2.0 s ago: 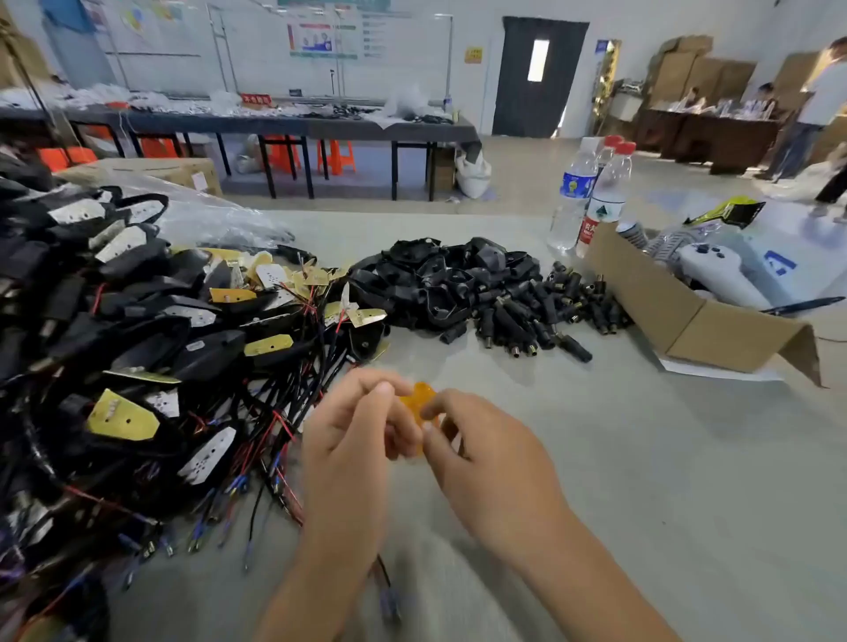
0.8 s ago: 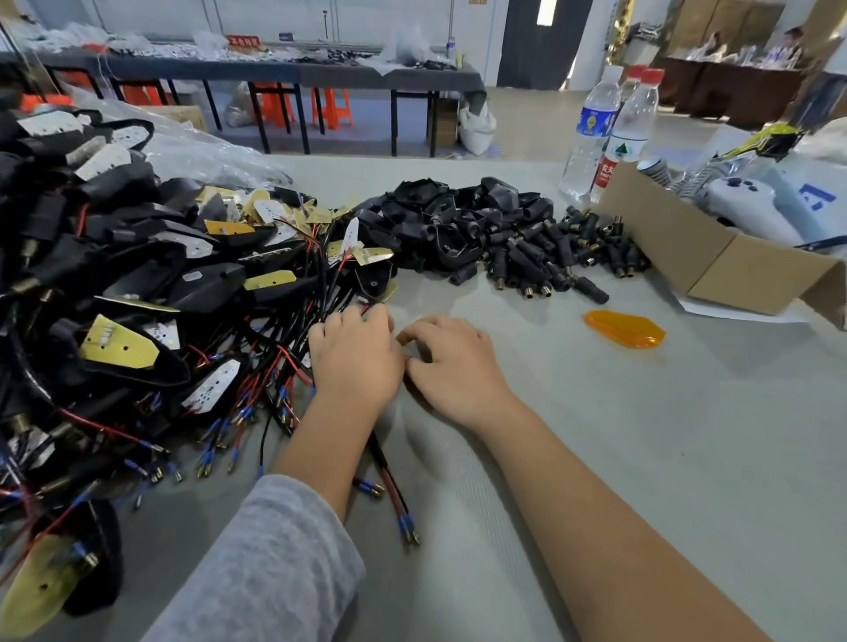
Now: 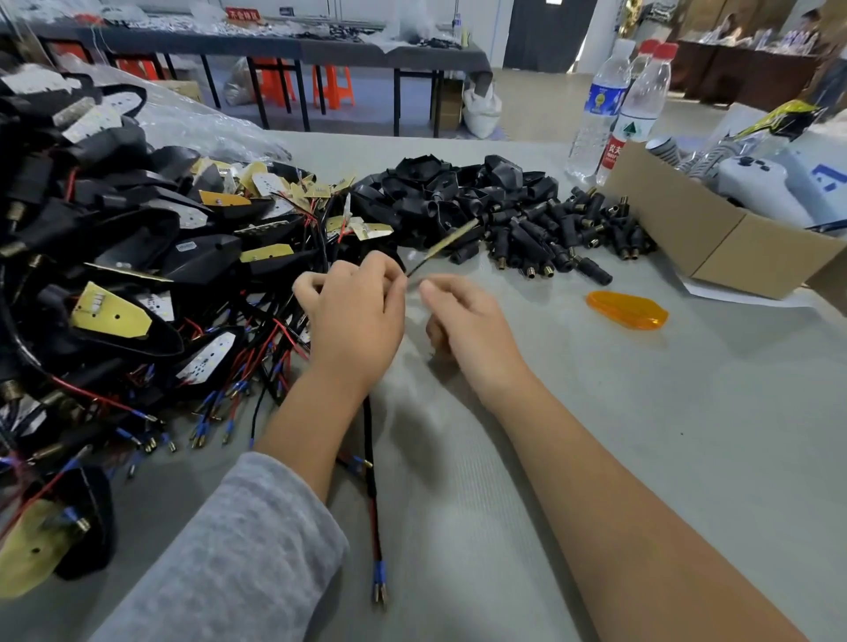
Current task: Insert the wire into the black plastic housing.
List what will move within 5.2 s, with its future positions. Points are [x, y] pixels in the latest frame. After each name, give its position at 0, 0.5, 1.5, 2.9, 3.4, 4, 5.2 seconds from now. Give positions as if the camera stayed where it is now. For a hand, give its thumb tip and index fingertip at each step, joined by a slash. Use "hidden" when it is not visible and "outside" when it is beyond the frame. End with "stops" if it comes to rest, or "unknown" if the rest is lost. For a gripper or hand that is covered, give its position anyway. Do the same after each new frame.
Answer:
LED board with black cable: [367, 404] [379, 397] [451, 324] [491, 266] [589, 272] [560, 249] [550, 277]
left hand: [396, 271]/[399, 281] [360, 248]/[393, 258] [427, 295]/[442, 290] [432, 286]/[433, 300] [424, 283]/[429, 289] [406, 282]/[415, 297] [406, 296]/[397, 290]
right hand: [424, 284]/[412, 295] [408, 299]/[400, 289] [511, 263]/[508, 273] [532, 236]/[518, 254] [514, 256]/[500, 270] [472, 239]/[451, 254] [460, 249]/[447, 281]

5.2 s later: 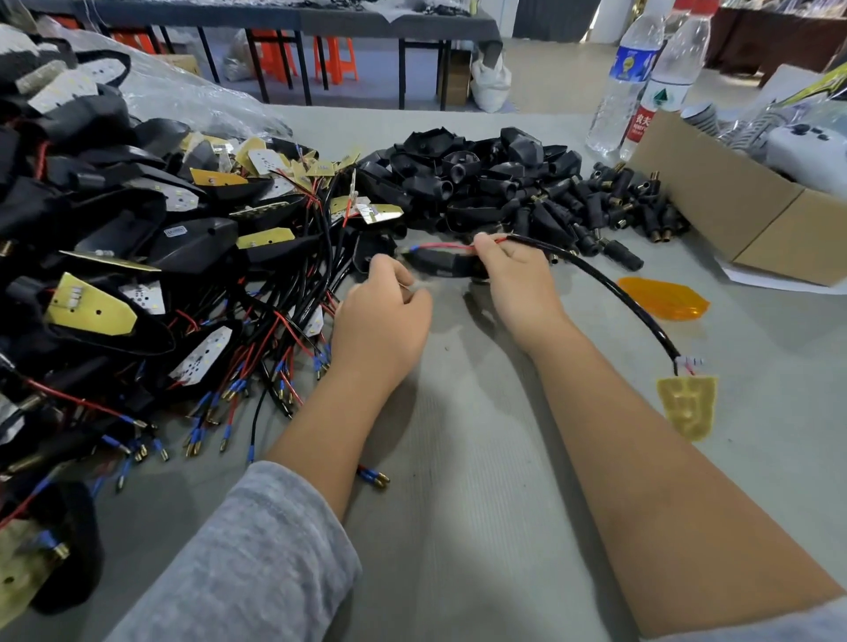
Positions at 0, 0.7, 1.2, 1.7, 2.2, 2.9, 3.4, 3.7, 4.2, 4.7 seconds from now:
LED board with black cable: [582, 265] [628, 296] [659, 286] [645, 299] [661, 289] [635, 302] [633, 313] [622, 309] [598, 301] [517, 249]
black plastic lamp housing: [446, 263] [462, 301] [455, 307] [424, 278] [454, 281] [451, 246] [458, 257] [455, 254] stops
left hand: [418, 286]/[407, 279] [421, 304]/[421, 252] [444, 307]/[446, 286] [430, 290]/[395, 238] [456, 298]/[416, 254] [418, 260]/[388, 222] [447, 270]/[442, 229] [443, 268]/[445, 233] [441, 231]/[466, 211] [341, 233]/[396, 221]
right hand: [477, 233]/[462, 269] [507, 239]/[475, 254] [542, 240]/[510, 251] [471, 268]/[488, 265] [497, 255]/[506, 260] [472, 260]/[488, 252] [487, 251]/[497, 248] [468, 256]/[474, 255] [463, 251]/[451, 272] [502, 239]/[503, 262]

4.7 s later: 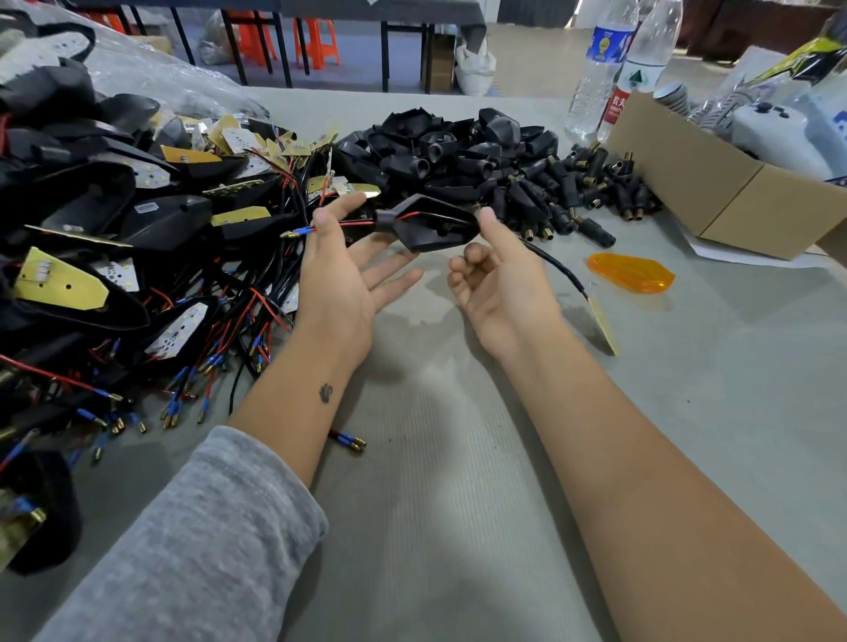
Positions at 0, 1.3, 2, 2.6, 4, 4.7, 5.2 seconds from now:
LED board with black cable: [490, 222] [366, 209] [306, 219] [294, 218] [288, 187] [462, 202] [522, 214]
black plastic lamp housing: [429, 222] [402, 210] [405, 220] [421, 249] [412, 281] [437, 372] [456, 343]
left hand: [316, 207]/[371, 196] [323, 209]/[352, 198] [352, 213]/[359, 208] [388, 226]/[404, 217] [372, 217]/[395, 225] [474, 279]/[470, 307] [486, 343]/[490, 272]
right hand: [476, 213]/[476, 236] [487, 232]/[489, 223] [446, 244]/[448, 270] [436, 247]/[434, 254] [423, 296]/[425, 284] [448, 232]/[431, 245] [502, 209]/[487, 214]

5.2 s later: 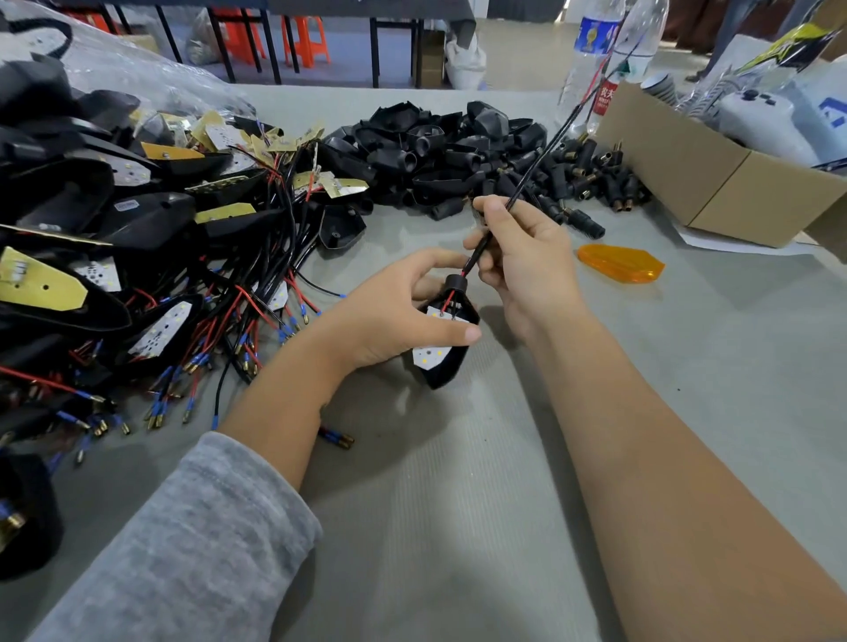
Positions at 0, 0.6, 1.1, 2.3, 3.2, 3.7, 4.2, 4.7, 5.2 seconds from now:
LED board with black cable: [510, 205] [508, 224] [499, 214] [493, 262] [391, 324] [375, 335] [374, 353] [387, 361] [383, 358]
black plastic lamp housing: [446, 338] [439, 343] [438, 344] [426, 396] [423, 457] [428, 462] [425, 465] stops
left hand: [475, 336]/[478, 265] [476, 334]/[478, 280] [479, 333]/[476, 284] [489, 312]/[475, 344] [377, 229]/[393, 232] [362, 229]/[383, 228] [374, 243]/[389, 233] [397, 254]/[413, 252] [405, 245]/[412, 254]
right hand: [490, 201]/[474, 207] [510, 213]/[484, 222] [479, 209]/[471, 222] [517, 218]/[497, 223] [411, 234]/[402, 265] [504, 238]/[510, 212] [499, 233]/[498, 225] [466, 225]/[475, 219] [462, 206]/[460, 215]

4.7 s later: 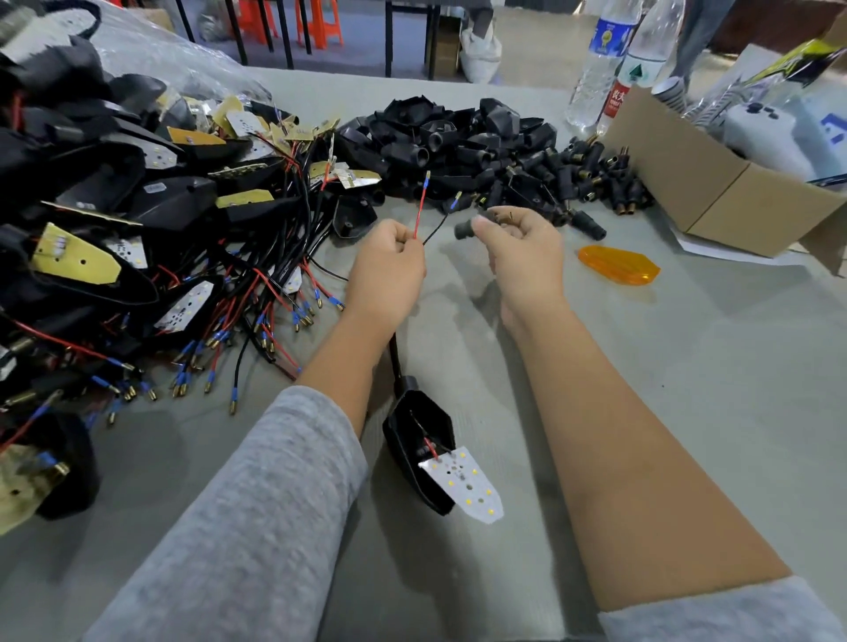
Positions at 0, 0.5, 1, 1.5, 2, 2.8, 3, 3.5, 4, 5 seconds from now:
LED board with black cable: [393, 347] [390, 344] [382, 354] [382, 353] [382, 355] [382, 354] [390, 352] [402, 343] [405, 344] [415, 333]
black plastic lamp housing: [418, 443] [419, 446] [421, 449] [422, 448] [423, 451] [422, 456] [420, 465] [423, 469] [421, 461] [422, 457]
black threaded mounting stem: [474, 226] [461, 223] [452, 232] [492, 216] [485, 221] [474, 223] [466, 229] [462, 232] [469, 231] [463, 238]
left hand: [408, 246]/[423, 246] [416, 239]/[422, 248] [417, 233]/[427, 231] [449, 239]/[453, 234] [449, 251]/[454, 251] [435, 232]/[428, 253] [436, 232]/[439, 248] [432, 245]/[425, 223] [426, 255]/[435, 235] [387, 196]/[413, 193]
right hand: [474, 222]/[482, 217] [472, 205]/[469, 213] [447, 218]/[453, 219] [497, 198]/[488, 208] [486, 208]/[484, 195] [472, 210]/[473, 201] [461, 219]/[462, 205] [459, 225]/[456, 209] [465, 223]/[470, 210] [490, 218]/[466, 215]

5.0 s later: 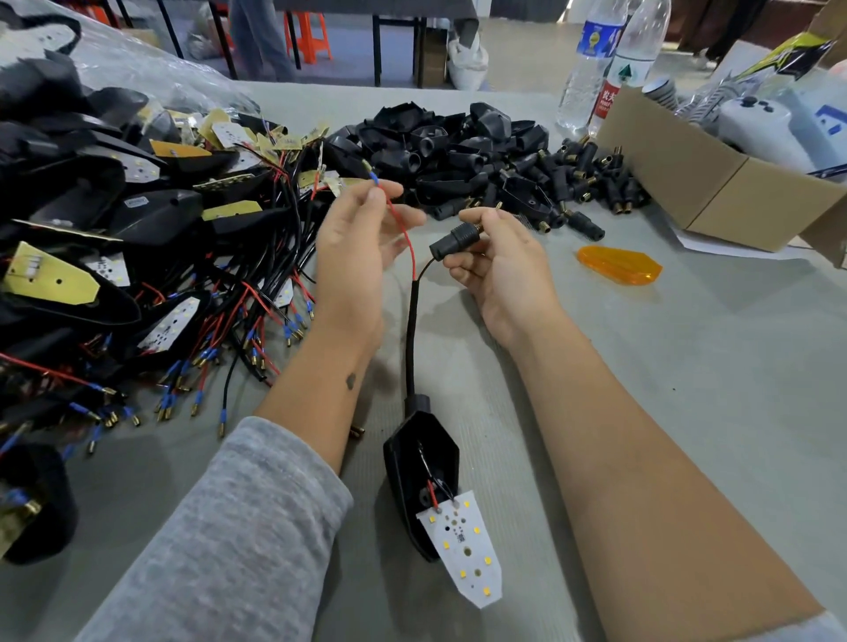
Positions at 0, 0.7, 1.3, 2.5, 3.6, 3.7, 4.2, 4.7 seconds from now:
LED board with black cable: [410, 342] [433, 335] [432, 336] [421, 334] [415, 334] [417, 333] [419, 334] [426, 338]
black threaded mounting stem: [457, 241] [458, 233] [461, 232] [446, 230] [442, 225] [441, 226] [449, 228] [447, 231]
left hand: [376, 200]/[402, 195] [419, 248]/[439, 243] [415, 240]/[430, 240] [406, 233]/[409, 236] [398, 214]/[404, 234] [401, 213]/[406, 239] [387, 218]/[395, 232] [406, 224]/[421, 234]

